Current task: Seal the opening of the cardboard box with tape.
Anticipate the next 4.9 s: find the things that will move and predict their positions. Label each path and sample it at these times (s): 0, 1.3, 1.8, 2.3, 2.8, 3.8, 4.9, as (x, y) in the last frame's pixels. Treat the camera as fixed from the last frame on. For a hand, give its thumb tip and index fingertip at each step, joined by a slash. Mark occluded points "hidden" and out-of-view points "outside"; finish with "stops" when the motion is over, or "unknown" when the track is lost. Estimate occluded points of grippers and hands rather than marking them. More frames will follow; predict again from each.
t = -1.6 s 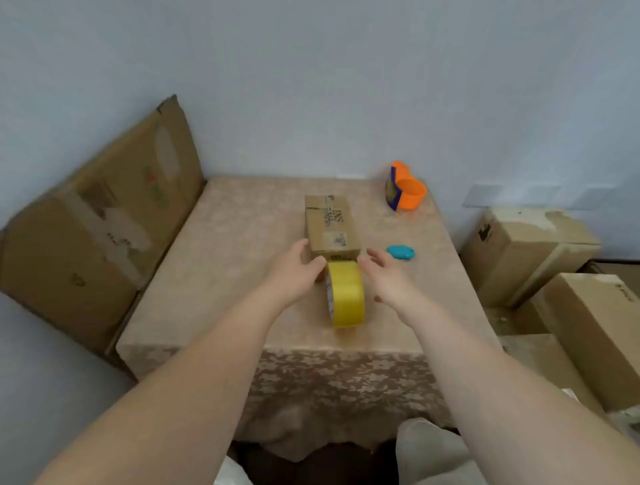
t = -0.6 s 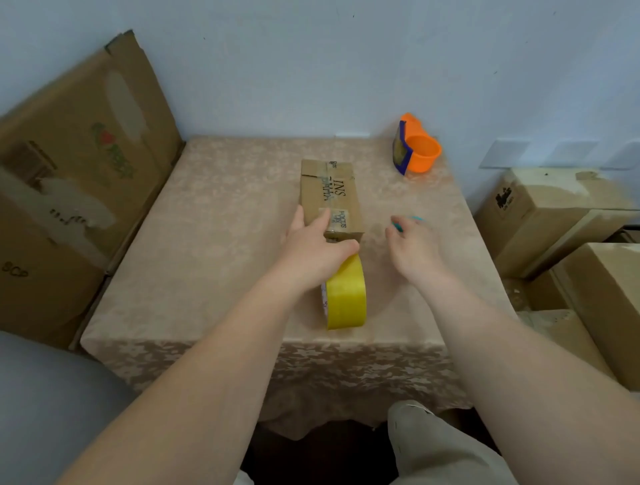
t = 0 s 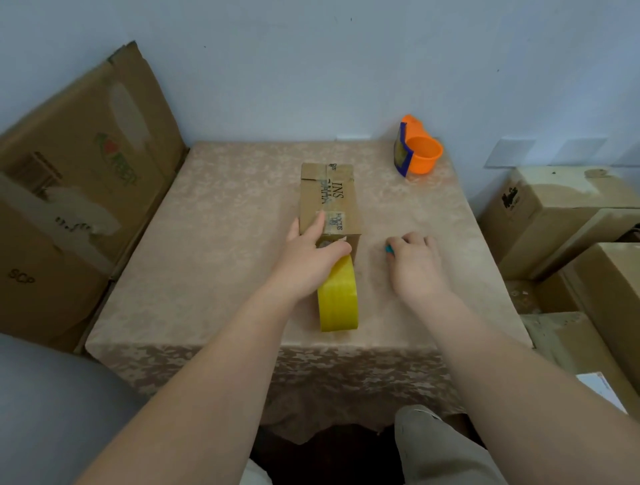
small printed cardboard box: (330, 204) (330, 204) (330, 204) (330, 204) (325, 209) (334, 209) (345, 214)
yellow tape roll: (338, 292) (335, 293) (330, 290) (323, 300) (324, 309) stops
small teal box cutter: (392, 248) (359, 228) (361, 223) (341, 235) (342, 236) (366, 224) (377, 233)
left hand: (349, 241)/(326, 207) (351, 253)/(325, 215) (348, 255)/(302, 219) (334, 266)/(294, 225) (338, 270)/(311, 226) (344, 265)/(323, 219) (347, 269)/(329, 217)
right hand: (397, 251)/(393, 243) (361, 225)/(373, 216) (356, 222)/(352, 221) (339, 234)/(348, 240) (337, 235)/(347, 240) (360, 222)/(355, 211) (370, 227)/(357, 217)

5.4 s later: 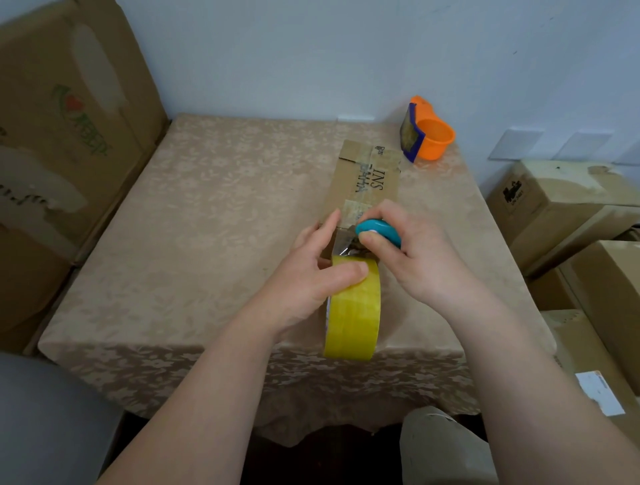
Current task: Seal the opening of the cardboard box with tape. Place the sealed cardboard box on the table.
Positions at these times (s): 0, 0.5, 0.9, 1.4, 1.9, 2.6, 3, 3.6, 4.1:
yellow tape roll: (353, 307) (346, 305) (345, 307) (343, 304) (346, 303) (349, 303) (352, 304) (347, 308) (243, 231)
small teal box cutter: (378, 234) (338, 224) (331, 220) (324, 235) (329, 233) (378, 248) (415, 266) (419, 278) (419, 278)
left hand: (370, 267)/(345, 203) (366, 260)/(341, 200) (370, 262)/(342, 202) (371, 261)/(345, 199) (369, 259)/(347, 199) (369, 255)/(343, 196) (363, 254)/(344, 234) (352, 260)/(352, 254) (270, 233)/(275, 200)
right hand: (358, 231)/(357, 224) (373, 229)/(352, 211) (378, 219)/(357, 204) (352, 234)/(352, 226) (344, 232)/(332, 222) (380, 243)/(376, 232) (409, 257)/(403, 245) (419, 230)/(414, 219) (401, 211)/(387, 203)

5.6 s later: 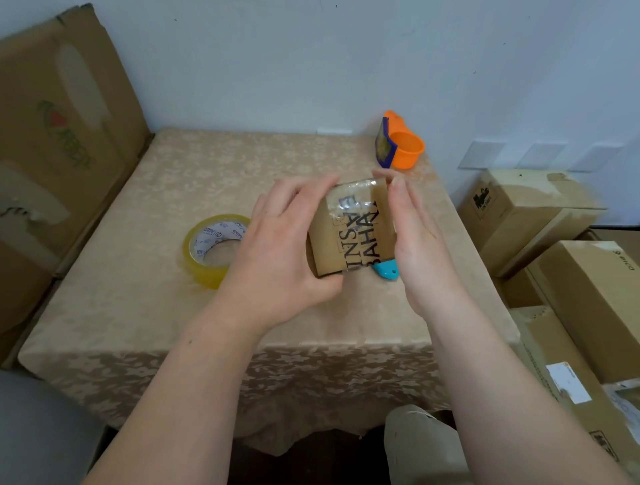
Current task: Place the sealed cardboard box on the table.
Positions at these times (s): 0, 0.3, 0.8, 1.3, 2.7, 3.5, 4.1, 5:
small printed cardboard box: (345, 226) (350, 231) (350, 228) (325, 242) (326, 242) (327, 239) stops
left hand: (347, 273)/(341, 174) (349, 277)/(356, 184) (344, 272)/(359, 181) (323, 191)/(316, 195) (356, 227)/(316, 194) (325, 219)/(320, 188) (329, 253)/(319, 192) (334, 256)/(306, 209)
right hand: (395, 176)/(364, 173) (400, 172)/(358, 167) (387, 181)/(360, 166) (353, 195)/(328, 173) (354, 197)/(332, 170) (365, 191)/(344, 167) (320, 230)/(338, 179) (327, 246)/(347, 204)

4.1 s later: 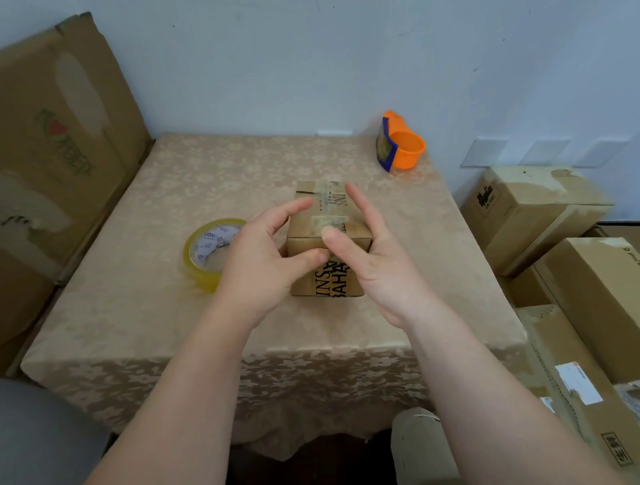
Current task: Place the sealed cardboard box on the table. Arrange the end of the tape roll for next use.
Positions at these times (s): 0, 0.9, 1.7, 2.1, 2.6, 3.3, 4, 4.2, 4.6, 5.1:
small printed cardboard box: (328, 238) (328, 239) (326, 235) (332, 211) (322, 165) (318, 145) (318, 153) stops
yellow tape roll: (219, 254) (219, 254) (219, 254) (219, 254) (219, 254) (219, 254) (224, 251) (227, 259) (308, 254) (329, 250)
left hand: (329, 256)/(318, 195) (334, 259)/(306, 211) (304, 225)/(307, 207) (324, 222)/(313, 190) (310, 174)/(309, 161) (306, 155)/(300, 144) (277, 258)/(263, 240) (256, 274)/(248, 247) (301, 238)/(311, 236) (331, 264)/(332, 234)
right hand: (319, 233)/(337, 181) (328, 249)/(347, 206) (310, 246)/(326, 207) (338, 217)/(347, 187) (347, 190)/(350, 159) (343, 176)/(344, 152) (325, 235)/(322, 231) (324, 264)/(318, 258) (319, 242)/(312, 234) (342, 230)/(329, 233)

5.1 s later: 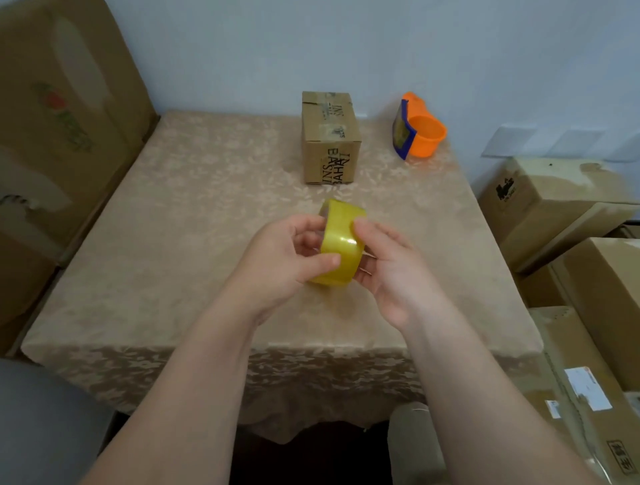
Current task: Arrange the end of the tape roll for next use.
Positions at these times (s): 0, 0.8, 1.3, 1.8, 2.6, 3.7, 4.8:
yellow tape roll: (337, 243) (310, 263) (344, 247) (332, 230) (339, 238) (328, 241) (310, 241)
left hand: (339, 260)/(342, 228) (294, 217)/(314, 234) (342, 306)/(338, 288) (349, 277)/(332, 267) (350, 263)/(337, 251) (346, 265)/(322, 256) (325, 276)/(313, 265)
right hand: (353, 224)/(338, 226) (310, 274)/(303, 243) (368, 222)/(348, 226) (357, 223)/(337, 230) (358, 232)/(337, 222) (350, 262)/(324, 217) (346, 266)/(341, 198)

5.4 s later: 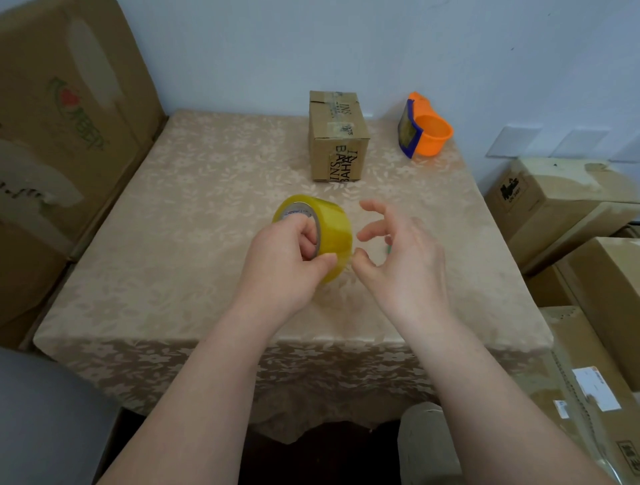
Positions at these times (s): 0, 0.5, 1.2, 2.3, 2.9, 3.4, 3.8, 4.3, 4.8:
yellow tape roll: (313, 237) (313, 238) (337, 251) (321, 239) (322, 242) (333, 248) (333, 251) (332, 251) (327, 247)
left hand: (333, 255)/(318, 250) (339, 252)/(320, 246) (366, 272)/(343, 260) (351, 263)/(331, 257) (342, 251)/(326, 242) (338, 243)/(326, 226) (349, 246)/(338, 198) (350, 265)/(336, 198) (339, 255)/(337, 210)
right hand: (357, 252)/(356, 203) (350, 239)/(356, 205) (370, 241)/(351, 238) (368, 256)/(361, 204) (351, 231)/(353, 227) (355, 233)/(359, 236) (358, 230)/(348, 206) (355, 229)/(357, 232) (339, 233)/(338, 236)

